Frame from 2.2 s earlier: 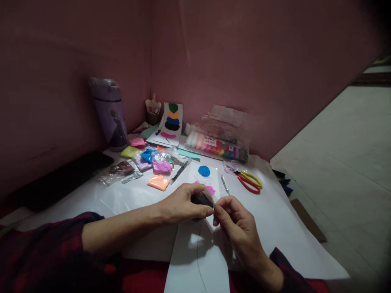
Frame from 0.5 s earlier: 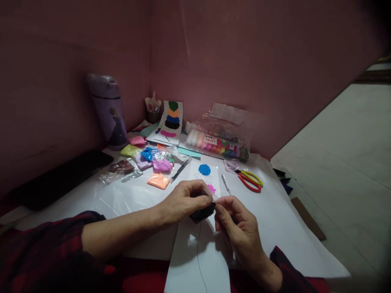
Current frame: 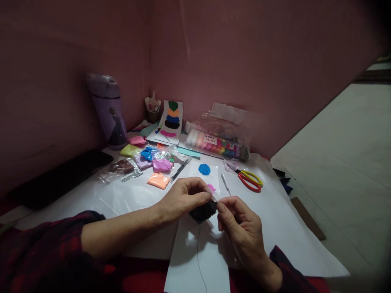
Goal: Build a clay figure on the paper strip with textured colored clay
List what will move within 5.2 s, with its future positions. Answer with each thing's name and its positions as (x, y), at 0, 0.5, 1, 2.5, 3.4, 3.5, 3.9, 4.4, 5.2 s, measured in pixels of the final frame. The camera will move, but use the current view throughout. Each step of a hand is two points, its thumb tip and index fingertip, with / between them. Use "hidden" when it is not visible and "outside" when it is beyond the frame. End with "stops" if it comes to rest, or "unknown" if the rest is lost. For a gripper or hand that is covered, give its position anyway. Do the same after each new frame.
plastic packet of black clay: (203, 210) (203, 211) (202, 213) (200, 218) (203, 218) (204, 217) (204, 218) (202, 220) (202, 221)
left hand: (216, 195)/(211, 197) (216, 195)/(212, 196) (216, 200)/(211, 201) (210, 207)/(210, 209) (214, 203)/(210, 205) (214, 202)/(211, 204) (213, 200)/(210, 204) (214, 204)/(210, 205) (218, 204)/(209, 207)
right hand: (218, 205)/(217, 210) (219, 204)/(218, 213) (218, 205)/(216, 211) (213, 208)/(213, 216) (215, 208)/(215, 215) (217, 208)/(216, 216) (218, 207)/(217, 215) (215, 209)/(214, 217) (214, 208)/(213, 217)

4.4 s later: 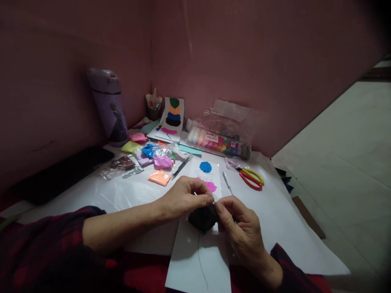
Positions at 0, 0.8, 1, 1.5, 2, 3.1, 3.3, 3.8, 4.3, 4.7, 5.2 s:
plastic packet of black clay: (203, 217) (203, 218) (205, 218) (210, 208) (208, 200) (176, 154) (175, 154) (176, 157) stops
small piece of black clay: hidden hidden hidden hidden hidden (227, 201) (230, 200) (229, 204) (217, 207) (208, 209) (209, 199)
left hand: (216, 201)/(212, 203) (219, 201)/(210, 204) (220, 199)/(211, 207) (223, 211)/(219, 210) (222, 198)/(214, 196) (183, 158)/(185, 155) (181, 158)/(182, 159) (184, 161)/(180, 164) (226, 203)/(213, 208) (214, 216)/(210, 208) (219, 203)/(216, 200)
right hand: (217, 206)/(215, 214) (215, 205)/(214, 214) (217, 205)/(216, 214) (223, 200)/(220, 205) (228, 194)/(223, 193) (228, 196)/(226, 189) (233, 196)/(227, 189) (233, 197)/(224, 194) (213, 209)/(212, 210) (209, 217)/(206, 200) (216, 203)/(213, 199)

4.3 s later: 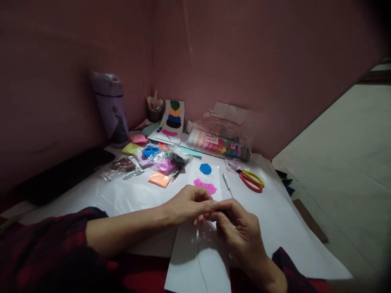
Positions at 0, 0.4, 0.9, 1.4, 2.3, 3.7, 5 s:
small piece of black clay: (217, 208) (208, 210) (209, 200) (209, 201) (209, 188) (205, 190) (208, 192)
left hand: (225, 204)/(212, 209) (214, 217)/(209, 210) (219, 205)/(215, 202) (215, 199)/(209, 198) (214, 190)/(208, 192) (211, 192)/(208, 194) (211, 192)/(208, 192)
right hand: (213, 210)/(211, 211) (209, 219)/(206, 201) (216, 204)/(212, 200) (215, 206)/(213, 207) (209, 194)/(208, 190) stops

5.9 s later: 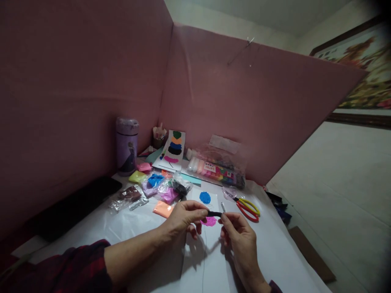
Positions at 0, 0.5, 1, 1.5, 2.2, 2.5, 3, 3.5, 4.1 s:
small piece of black clay: (215, 214) (211, 222) (211, 228) (210, 216) (212, 224) (212, 225) (216, 223) (214, 225) (213, 225)
left hand: (210, 210)/(207, 212) (215, 223)/(209, 218) (211, 229)/(209, 227) (209, 213)/(205, 214) (216, 226)/(209, 226) (213, 225)/(206, 223) (219, 226)/(210, 228) (219, 226)/(213, 225) (219, 225)/(209, 226)
right hand: (221, 214)/(223, 217) (212, 226)/(211, 227) (211, 225)/(213, 231) (217, 216)/(218, 222) (213, 226)/(211, 225) (213, 226)/(214, 229) (220, 219)/(216, 220) (213, 226)/(212, 222) (213, 227)/(214, 229)

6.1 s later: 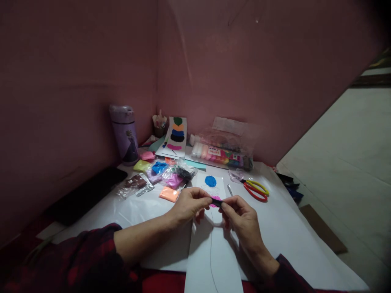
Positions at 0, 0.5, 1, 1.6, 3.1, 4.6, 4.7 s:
left hand: (215, 199)/(211, 202) (221, 208)/(216, 208) (219, 207)/(212, 208) (213, 198)/(207, 201) (218, 206)/(212, 205) (222, 208)/(214, 206) (222, 208)/(215, 207)
right hand: (220, 201)/(223, 205) (216, 208)/(213, 208) (216, 207)/(214, 206) (222, 200)/(224, 204) (216, 206)/(216, 206) stops

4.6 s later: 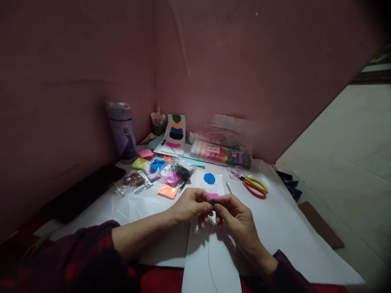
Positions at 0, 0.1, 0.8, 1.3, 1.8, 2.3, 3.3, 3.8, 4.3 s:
left hand: (220, 205)/(212, 203) (220, 205)/(213, 204) (212, 195)/(207, 197) (219, 204)/(212, 198) (219, 207)/(211, 205) (220, 206)/(213, 206) (218, 205)/(213, 199) (216, 207)/(213, 205) (214, 207)/(212, 204)
right hand: (214, 202)/(214, 203) (215, 202)/(214, 202) (219, 199)/(222, 202) (216, 203)/(214, 205) (212, 204)/(211, 204) (214, 204)/(213, 205) (216, 201)/(214, 205) (212, 206)/(210, 204) (212, 206)/(210, 202)

